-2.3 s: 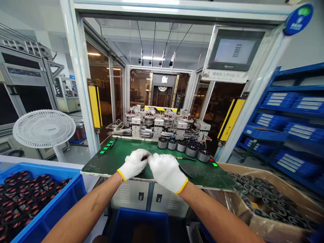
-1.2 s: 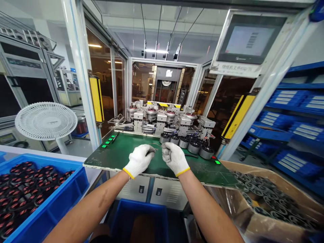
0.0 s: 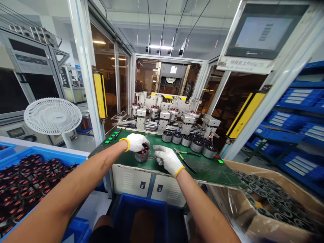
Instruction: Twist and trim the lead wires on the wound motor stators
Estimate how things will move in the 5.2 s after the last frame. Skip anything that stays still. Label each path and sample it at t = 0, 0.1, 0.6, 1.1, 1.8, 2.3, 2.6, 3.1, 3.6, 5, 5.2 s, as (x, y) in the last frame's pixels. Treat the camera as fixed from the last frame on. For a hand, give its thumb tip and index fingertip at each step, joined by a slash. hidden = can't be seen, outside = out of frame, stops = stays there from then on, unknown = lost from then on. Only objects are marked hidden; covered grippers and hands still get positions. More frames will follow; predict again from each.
left hand: (142, 149)/(149, 149) (140, 149)/(146, 149) (140, 149)/(138, 147) (148, 154)/(144, 146) (116, 130)/(115, 131) (147, 162)/(150, 150) (148, 161)/(151, 151) (150, 160)/(151, 153) (153, 156)/(150, 151) (133, 165)/(142, 163) unknown
right hand: (156, 153)/(154, 149) (164, 153)/(162, 147) (153, 151)/(150, 146) (159, 155)/(158, 154) (156, 155)/(157, 148) (142, 171)/(139, 169) (160, 145)/(156, 144) (154, 165)/(151, 170) (134, 183)/(139, 182) (156, 156)/(155, 155) (156, 159)/(155, 159)

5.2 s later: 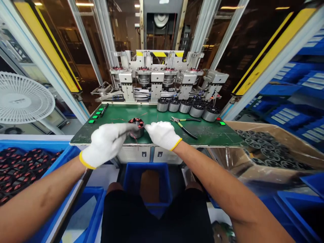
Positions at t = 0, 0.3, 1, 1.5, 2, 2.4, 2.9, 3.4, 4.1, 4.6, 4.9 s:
right hand: (152, 131)/(151, 131) (148, 138)/(147, 138) (144, 143)/(144, 143) (154, 129)/(152, 130) (161, 121)/(155, 120) (149, 134)/(149, 136) (120, 173)/(110, 155) (144, 126)/(148, 130) (142, 129)/(147, 131) (146, 135)/(144, 127) (141, 132)/(139, 138)

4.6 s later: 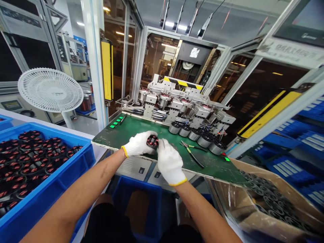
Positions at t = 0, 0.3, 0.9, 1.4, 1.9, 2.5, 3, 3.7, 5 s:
left hand: (154, 151)/(156, 135) (152, 152)/(157, 137) (149, 154)/(159, 138) (156, 153)/(157, 141) (153, 153)/(164, 140) (151, 152)/(159, 143) (160, 142)/(162, 139) (157, 150)/(162, 141) (157, 142)/(157, 130)
right hand: (161, 152)/(158, 144) (157, 148)/(153, 153) (148, 196)/(148, 205) (176, 181)/(173, 189) (162, 152)/(160, 152) (179, 138)/(178, 140) (168, 127)/(167, 123) (162, 157)/(158, 156) (164, 150)/(161, 148)

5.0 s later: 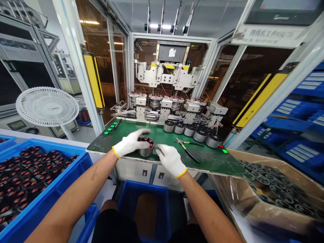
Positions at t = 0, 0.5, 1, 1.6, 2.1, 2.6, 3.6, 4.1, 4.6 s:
left hand: (147, 143)/(147, 131) (150, 162)/(151, 163) (144, 150)/(151, 149) (151, 140)/(153, 136) (146, 154)/(150, 149) (152, 148)/(149, 147) (148, 151)/(150, 138) (150, 152)/(151, 140) (150, 153)/(150, 139)
right hand: (156, 149)/(154, 148) (158, 148)/(155, 146) (156, 152)/(155, 151) (153, 162)/(152, 160) (148, 152)/(151, 150) (150, 164)/(150, 163) (141, 164)/(137, 150) (152, 146)/(156, 148) unknown

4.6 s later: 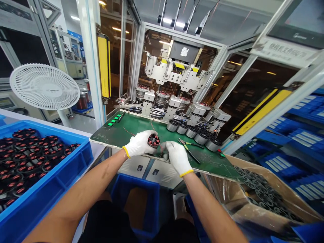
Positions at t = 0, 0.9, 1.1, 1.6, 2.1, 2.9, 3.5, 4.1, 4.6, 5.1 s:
left hand: (156, 150)/(156, 136) (150, 151)/(157, 138) (149, 152)/(158, 138) (154, 148)/(153, 131) (154, 150)/(155, 136) unknown

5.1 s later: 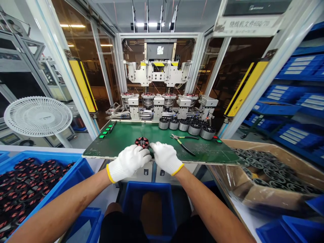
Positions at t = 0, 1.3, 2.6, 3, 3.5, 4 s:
left hand: (144, 157)/(147, 158) (144, 151)/(147, 147) (146, 155)/(147, 137) stops
right hand: (155, 150)/(152, 147) (151, 142)/(150, 138) (136, 181)/(128, 165) (150, 149)/(151, 141) (155, 146)/(152, 150) (152, 141)/(152, 150)

